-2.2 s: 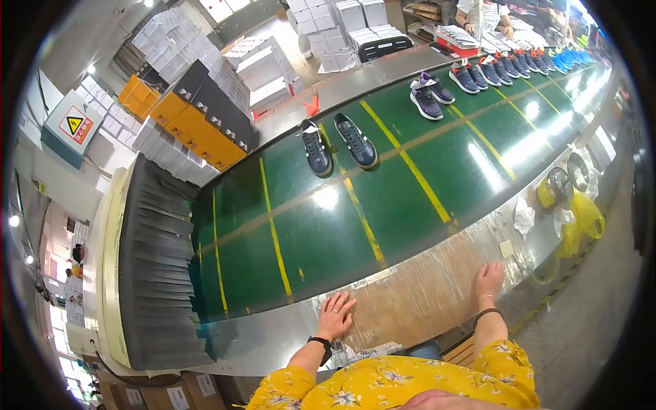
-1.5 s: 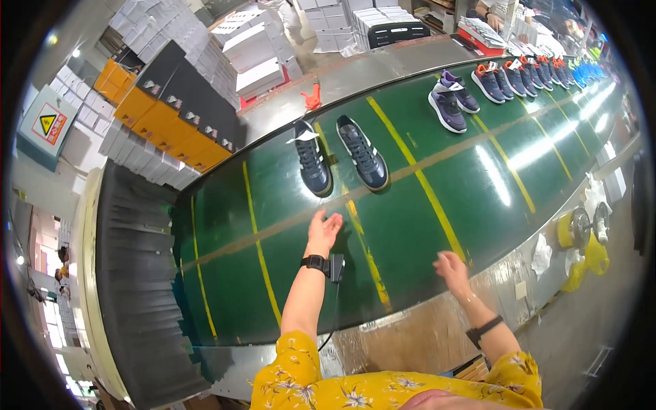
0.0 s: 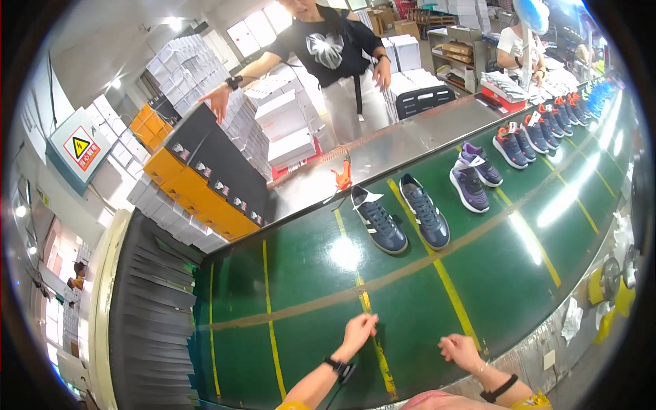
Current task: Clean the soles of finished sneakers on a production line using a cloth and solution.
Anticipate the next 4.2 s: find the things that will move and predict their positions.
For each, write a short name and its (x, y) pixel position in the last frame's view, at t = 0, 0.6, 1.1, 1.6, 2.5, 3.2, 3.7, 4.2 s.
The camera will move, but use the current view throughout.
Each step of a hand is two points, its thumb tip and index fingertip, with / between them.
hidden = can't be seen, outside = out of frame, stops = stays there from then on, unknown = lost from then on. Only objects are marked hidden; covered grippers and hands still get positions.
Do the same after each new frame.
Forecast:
left hand: (375, 316)/(375, 324) outside outside outside outside stops
right hand: (444, 341)/(441, 347) (495, 383)/(498, 387) stops

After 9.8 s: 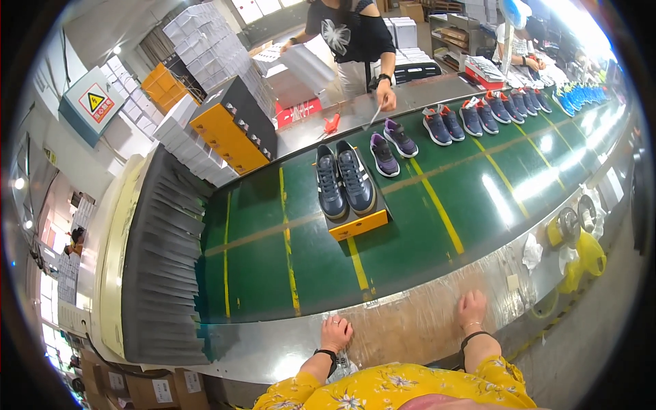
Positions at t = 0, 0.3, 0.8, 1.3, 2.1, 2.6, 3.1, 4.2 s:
left hand: (350, 324)/(344, 324) (350, 325)/(345, 325) (349, 325)/(344, 325) (348, 326)/(342, 326) (356, 323)/(351, 323) (361, 326)/(355, 326) (364, 325)/(359, 325) (369, 325)/(363, 325)
right hand: (465, 297)/(468, 301) (466, 298)/(469, 301) (465, 298)/(468, 301) (465, 296)/(469, 299) (471, 294)/(475, 297) (475, 296)/(478, 299) (479, 293)/(482, 297) (484, 291)/(488, 294)

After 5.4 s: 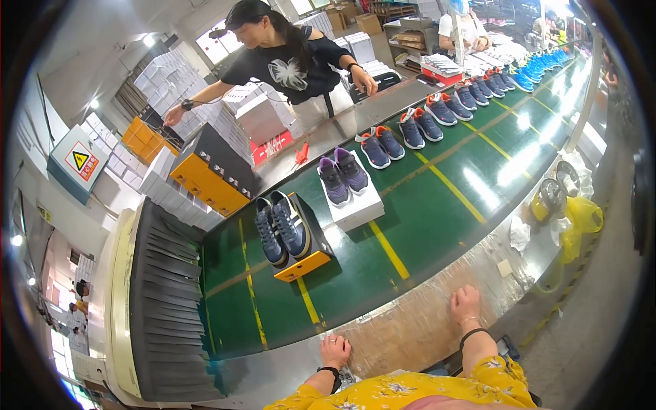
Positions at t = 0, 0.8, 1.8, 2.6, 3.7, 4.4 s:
pair of purple sneakers with white soles: (342, 176) (342, 176) (360, 155) (414, 254) (421, 318) (448, 352)
left hand: (347, 341)/(342, 342) (346, 336)/(341, 340) (348, 174)/(326, 165) (358, 303)/(364, 286) (392, 349)/(376, 337) (376, 346)/(373, 326)

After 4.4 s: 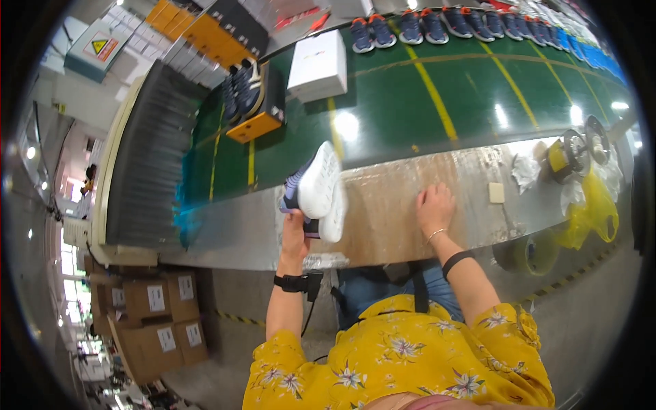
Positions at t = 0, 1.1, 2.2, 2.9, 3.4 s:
pair of purple sneakers with white soles: (316, 193) (336, 231) (344, 238) (344, 242) (336, 244)
left hand: (294, 210)/(307, 190) (294, 254)/(318, 230) (303, 253)/(329, 239) (304, 257)/(327, 244) (296, 258)/(326, 244)
right hand: (424, 192)/(429, 194) (428, 190)/(433, 193) (436, 193)/(440, 197) (501, 185)/(507, 177) (521, 177)/(531, 170)

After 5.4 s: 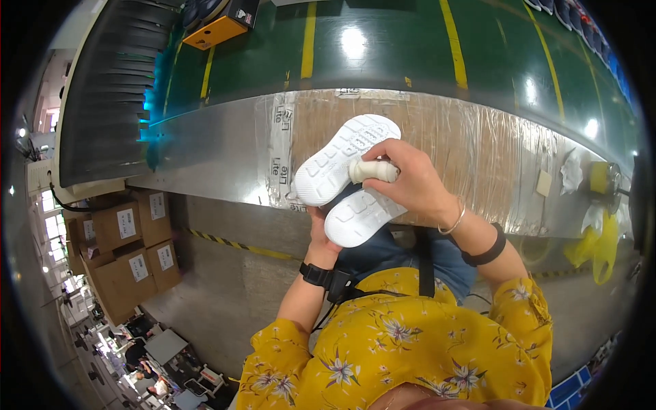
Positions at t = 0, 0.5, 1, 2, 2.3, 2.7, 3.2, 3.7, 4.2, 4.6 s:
pair of purple sneakers with white soles: (355, 180) (363, 180) (381, 178) (371, 190) (342, 152) outside outside stops
pair of navy sneakers with orange lining: hidden hidden hidden outside outside outside outside outside (356, 85) (368, 145)
rolled white cloth: (373, 171) (369, 158) (358, 199) (354, 128) (430, 105) (435, 116) (437, 134) (432, 127) (441, 102) (582, 155)
left hand: (303, 194)/(341, 171) (309, 192)/(346, 171) (324, 192)/(354, 176) (317, 197)/(343, 184) (275, 153)/(315, 136) outside outside outside (327, 135)/(354, 116) (346, 196)/(356, 188)
right hand: (370, 183)/(371, 161) (355, 168)/(363, 146) (344, 201)/(357, 186) (341, 132)/(357, 120) (418, 99)/(432, 95) (426, 110)/(438, 108) (426, 131)/(440, 124) (419, 124)/(435, 118) (427, 98)/(441, 96) (578, 145)/(585, 148)

